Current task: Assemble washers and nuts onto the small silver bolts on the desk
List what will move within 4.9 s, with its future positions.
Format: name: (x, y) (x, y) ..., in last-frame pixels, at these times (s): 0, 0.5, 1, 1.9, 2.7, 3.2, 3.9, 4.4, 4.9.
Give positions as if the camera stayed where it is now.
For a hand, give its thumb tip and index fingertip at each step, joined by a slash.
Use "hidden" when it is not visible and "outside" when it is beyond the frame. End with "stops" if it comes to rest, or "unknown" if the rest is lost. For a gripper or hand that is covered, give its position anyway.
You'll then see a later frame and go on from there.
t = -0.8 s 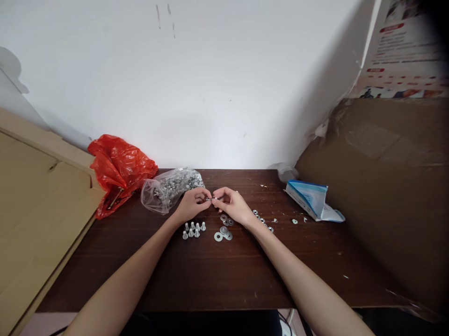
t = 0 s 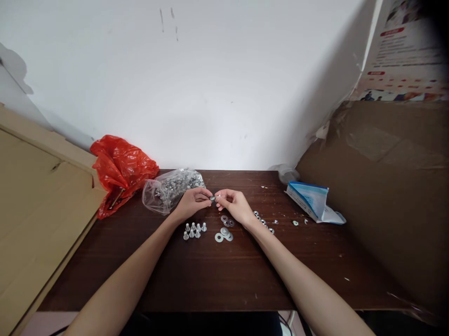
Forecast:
small silver bolt: (211, 199) (211, 197) (212, 196) (212, 198) (210, 202) (201, 217) (199, 220) stops
silver hex nut: (215, 199) (214, 197) (216, 197) hidden hidden (252, 219) stops
flat silver washer: (213, 201) (212, 199) (214, 199) hidden (217, 219) stops
left hand: (214, 204)/(212, 197) (214, 204)/(213, 196) (215, 201)/(214, 196) (213, 201)/(213, 193) (213, 205)/(214, 205) (203, 215)/(208, 218) (204, 218)/(206, 218) (207, 213)/(206, 218) (205, 210)/(204, 213)
right hand: (215, 197)/(216, 197) (214, 196)/(214, 196) (216, 195)/(217, 195) (216, 205)/(218, 204) (223, 203)/(222, 207) (239, 199)/(241, 204) (238, 195)/(241, 203) (243, 191)/(246, 199) (243, 190)/(243, 188)

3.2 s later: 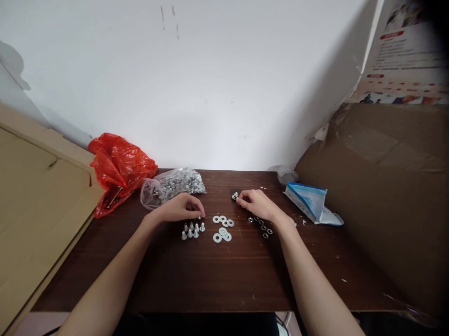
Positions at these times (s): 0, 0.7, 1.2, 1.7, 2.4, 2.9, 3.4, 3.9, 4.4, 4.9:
small silver bolt: (235, 195) (235, 195) (235, 195) (235, 195) (231, 197) (208, 197) (207, 199) stops
silver hex nut: (235, 197) (235, 197) (235, 197) (235, 197) (230, 198) (210, 197) (209, 199) stops
flat silver washer: (234, 198) (234, 198) (234, 198) (234, 198) (230, 199) (209, 198) (208, 200) stops
left hand: (202, 215)/(207, 218) (203, 218)/(205, 218) (205, 213)/(204, 218) (203, 210)/(202, 213) (205, 200)/(205, 201) (209, 202)/(208, 198) (210, 202)/(208, 199) (206, 204)/(206, 204) (207, 201)/(208, 200) (206, 200)/(206, 199)
right hand: (238, 199)/(240, 205) (237, 195)/(240, 203) (242, 191)/(245, 200) (242, 191)/(243, 188) (233, 196)/(230, 196) (212, 197)/(212, 194) (209, 196)/(210, 195) (206, 199)/(207, 197) (209, 194)/(209, 197) (208, 195)/(209, 198)

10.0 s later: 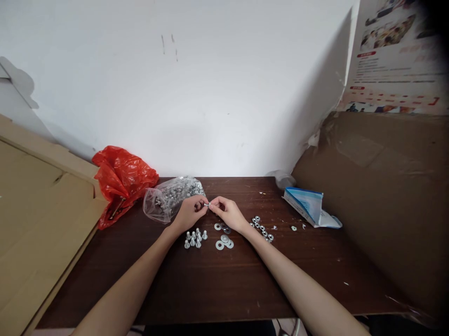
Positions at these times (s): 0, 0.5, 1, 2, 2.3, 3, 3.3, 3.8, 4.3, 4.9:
right hand: (210, 205)/(210, 207) (211, 201)/(214, 210) (211, 204)/(213, 208) (211, 204)/(212, 205) (211, 205)/(213, 207) (212, 208)/(214, 203) (213, 209)/(214, 202) (214, 204)/(213, 204) (214, 211)/(211, 193) (217, 210)/(210, 203)

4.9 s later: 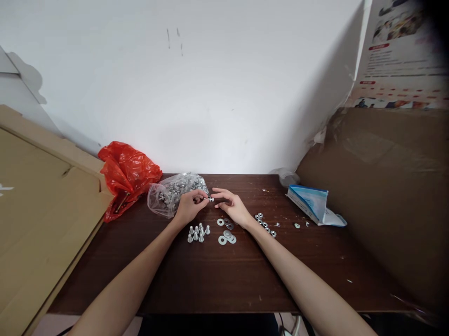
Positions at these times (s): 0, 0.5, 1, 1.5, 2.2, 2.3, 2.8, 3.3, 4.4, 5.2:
small silver bolt: (210, 199) (210, 199) (209, 200) (200, 194) (208, 198) (209, 199) (209, 204) (206, 212) (202, 222) (202, 222)
silver hex nut: (212, 199) (204, 207) (204, 207) (204, 207) hidden hidden hidden hidden hidden hidden
flat silver washer: (211, 199) (212, 199) (214, 200) hidden hidden hidden hidden hidden (229, 218) (227, 224)
left hand: (209, 200)/(207, 199) (208, 199)/(207, 198) (210, 202)/(213, 201) (202, 195)/(205, 193) (209, 201)/(209, 199) (210, 202)/(210, 200) (210, 205)/(210, 203) (209, 215)/(210, 213) (210, 213)/(212, 219) (213, 217)/(216, 222)
right hand: (220, 206)/(212, 199) (216, 202)/(214, 195) (212, 205)/(211, 199) (215, 203)/(214, 197) (212, 216)/(207, 211) (212, 218)/(206, 213) (220, 210)/(213, 210) (238, 210)/(234, 211) (228, 214)/(226, 217) (225, 218)/(224, 220)

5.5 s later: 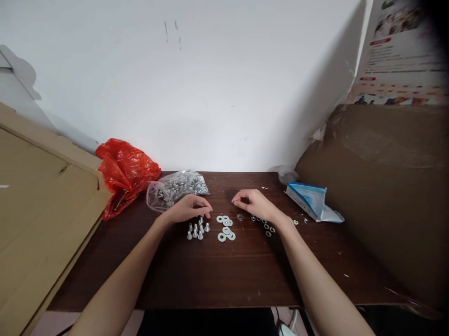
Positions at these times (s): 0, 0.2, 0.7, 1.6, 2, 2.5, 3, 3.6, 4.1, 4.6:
left hand: (211, 210)/(213, 213) (210, 204)/(211, 207) (173, 180)/(179, 180) (168, 192)/(168, 188) (166, 191)/(167, 192) (167, 192)/(166, 194) (168, 192)/(166, 193) (165, 192)/(167, 193) (163, 183)/(166, 181) (159, 178)/(162, 176)
right hand: (235, 202)/(233, 204) (240, 208)/(235, 205) (246, 205)/(244, 205) (244, 202)/(244, 205) stops

